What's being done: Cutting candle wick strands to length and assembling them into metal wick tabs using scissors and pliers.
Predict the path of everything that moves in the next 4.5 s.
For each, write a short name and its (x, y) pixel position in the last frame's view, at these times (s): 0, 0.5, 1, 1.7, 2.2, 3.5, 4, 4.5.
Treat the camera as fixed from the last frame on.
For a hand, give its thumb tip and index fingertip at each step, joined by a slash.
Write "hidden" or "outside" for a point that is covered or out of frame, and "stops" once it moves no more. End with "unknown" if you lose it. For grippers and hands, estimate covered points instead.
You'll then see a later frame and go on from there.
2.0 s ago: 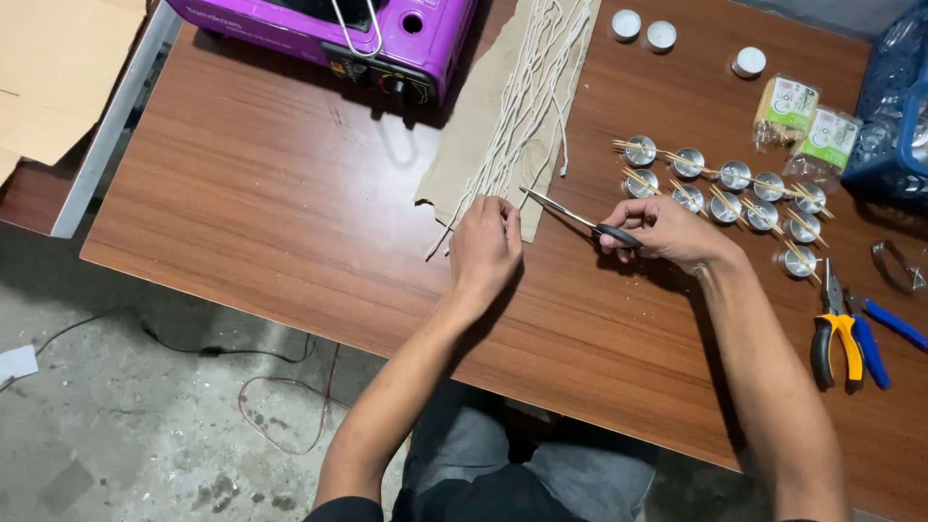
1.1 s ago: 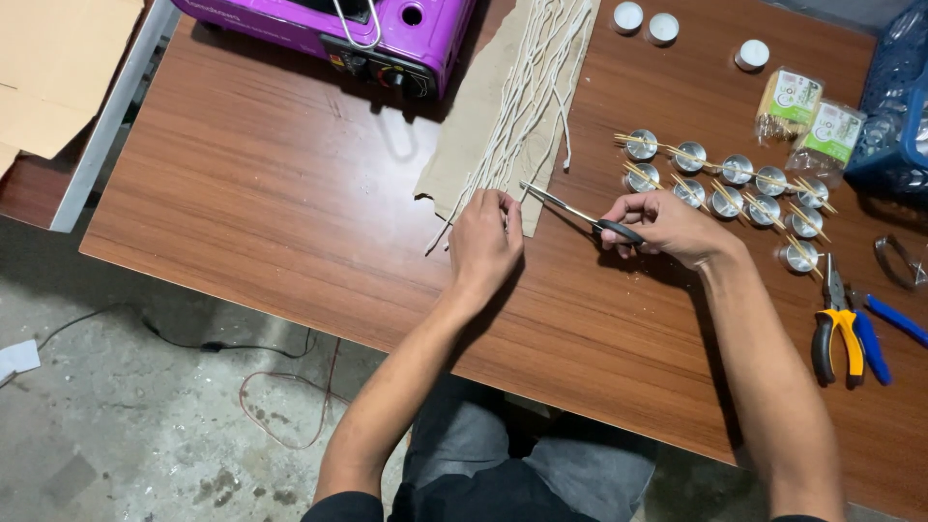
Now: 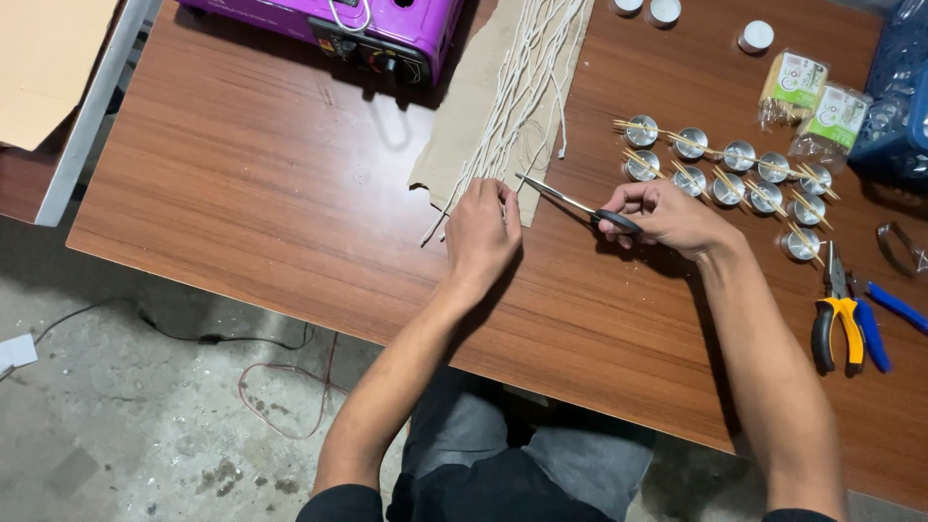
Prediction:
black-handled scissors: (589, 212) (588, 214) (619, 236) outside (903, 398) (912, 398) stops
short piece of white wick: (519, 187) (519, 188) (516, 192) (555, 205) (625, 252) (633, 250) (681, 238) (687, 240)
left hand: (510, 196)/(504, 203) (510, 198)/(502, 202) (502, 187)/(499, 192) (537, 206)/(526, 209) (606, 246)/(588, 247) (546, 193)/(535, 192) stops
right hand: (600, 232)/(604, 224) (602, 234)/(608, 228) (629, 265)/(630, 239) (915, 426)/outside (894, 420)/(915, 418) (635, 246)/(638, 244) (680, 242)/(686, 241) (678, 246)/(682, 242)

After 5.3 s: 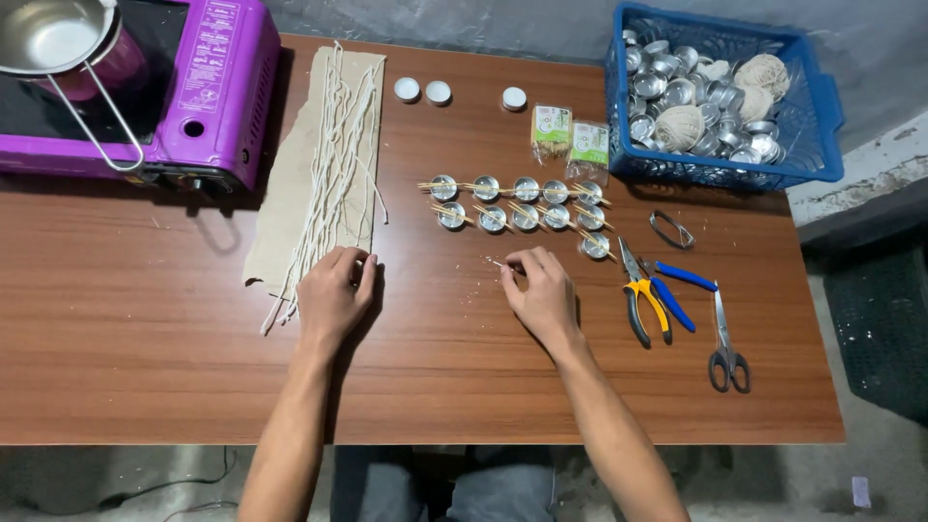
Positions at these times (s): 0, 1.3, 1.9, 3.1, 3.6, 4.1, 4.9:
pair of wooden toothpicks: hidden hidden hidden (444, 278) (466, 278) stops
left hand: (374, 259)/(366, 264) (370, 258)/(362, 265) (362, 256)/(359, 265) (398, 273)/(389, 252) (454, 286)/(457, 276) (462, 299)/(468, 290) (457, 296)/(465, 290)
right hand: (505, 269)/(509, 265) (548, 139)/(559, 138) (566, 147)/(567, 141) (461, 281)/(467, 282) (474, 276)/(481, 277) (473, 271)/(479, 253) (475, 273)/(483, 259)

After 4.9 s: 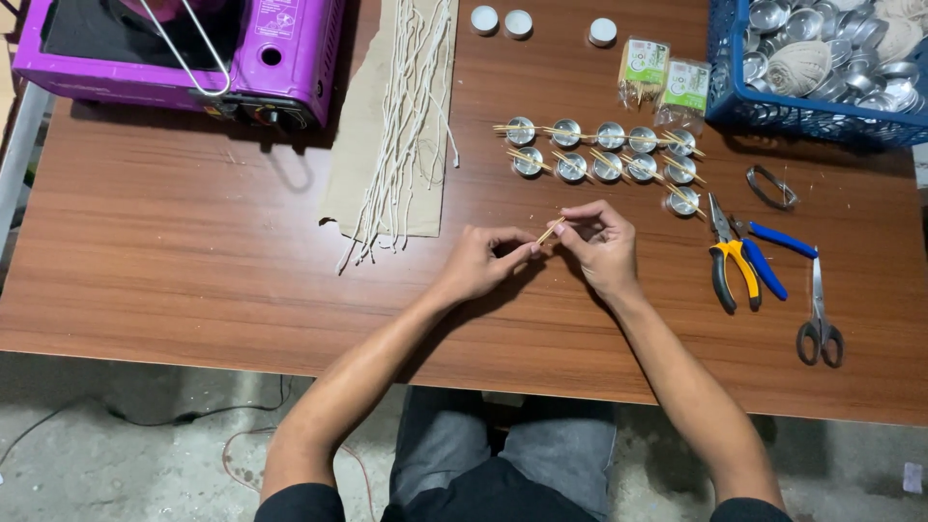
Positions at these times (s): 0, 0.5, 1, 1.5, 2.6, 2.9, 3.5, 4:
short piece of white wick: hidden (578, 217) (574, 212) (569, 224) (539, 246) stops
pair of wooden toothpicks: (550, 232) (546, 223) (549, 226) (552, 234) (547, 238) (548, 240) (542, 254) (536, 248)
left hand: (536, 248)/(544, 243) (528, 237)/(536, 234) (534, 246)/(543, 241) (541, 254)/(549, 255) (538, 253)/(544, 258) (533, 255)/(539, 261) (531, 260)/(530, 268) (524, 247)/(529, 254)
right hand: (556, 225)/(565, 210) (584, 221)/(591, 209) (584, 216)/(582, 214) (578, 223)/(574, 216) (547, 244)/(547, 243) (553, 245)/(554, 209) (546, 253)/(541, 246) (550, 250)/(540, 242)

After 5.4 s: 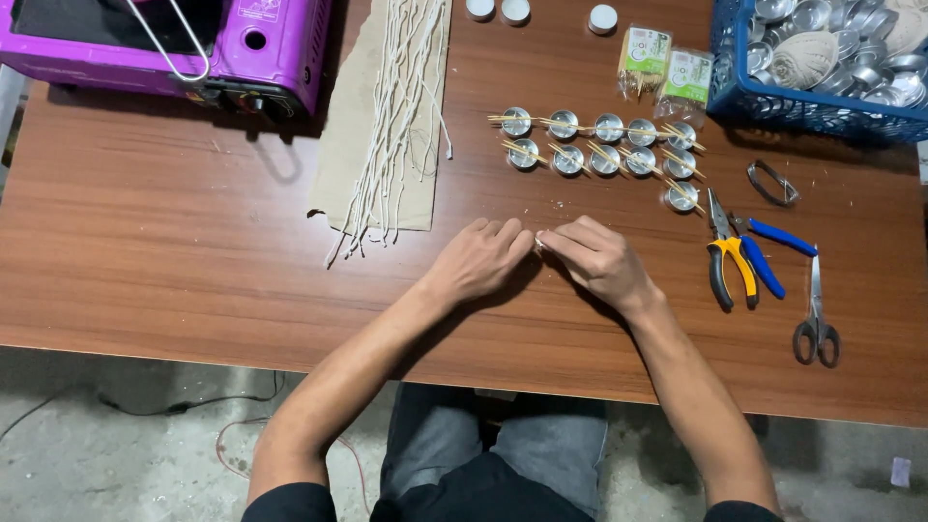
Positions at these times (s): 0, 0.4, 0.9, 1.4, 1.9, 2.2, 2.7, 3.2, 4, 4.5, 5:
right hand: (548, 245)/(537, 238) (546, 245)/(536, 236) (545, 240)/(538, 236) (545, 242)/(537, 238) (545, 244)/(535, 238) (543, 244)/(533, 237) (539, 244)/(527, 236) (610, 208)/(609, 192) (538, 246)/(533, 243) (536, 247)/(529, 245) (534, 248)/(525, 243)

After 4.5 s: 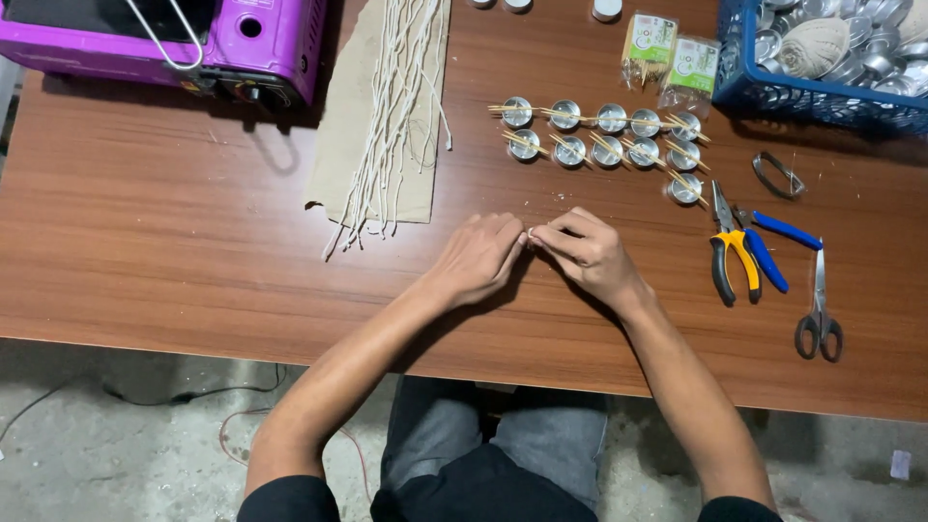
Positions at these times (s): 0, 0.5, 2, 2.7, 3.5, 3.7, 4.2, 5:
short piece of white wick: (529, 235) (527, 237) (530, 237) (529, 236) (529, 237) (524, 237) (499, 211) (498, 215)
pair of wooden toothpicks: (528, 235) (527, 237) (530, 237) (528, 236) (529, 237) (530, 236) (507, 210) (504, 213)
left hand: (522, 245)/(513, 248) (520, 246)/(513, 248) (522, 244)/(518, 249) (523, 244)/(517, 251) (522, 249)/(513, 253) (518, 245)/(510, 250) (493, 222)/(485, 229) (491, 224)/(483, 231)
right hand: (535, 240)/(529, 238) (534, 240)/(525, 236) (539, 238)/(531, 234) (536, 238)/(529, 236) (536, 240)/(527, 231) (560, 227)/(558, 202) (620, 181)/(616, 176) (587, 200)/(584, 199)

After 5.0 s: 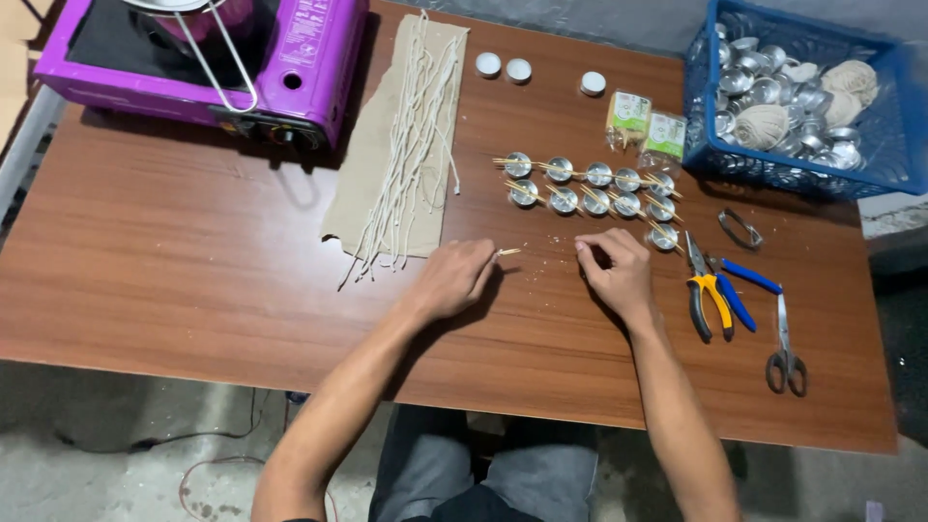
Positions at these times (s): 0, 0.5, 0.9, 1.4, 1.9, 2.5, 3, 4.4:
right hand: (578, 243)/(575, 242) (597, 262)/(597, 262) (687, 297)/(717, 291) (684, 310)/(698, 313) (749, 301)/(743, 290) (742, 298)/(740, 290) (783, 288)/(778, 286) (752, 252)/(750, 243)

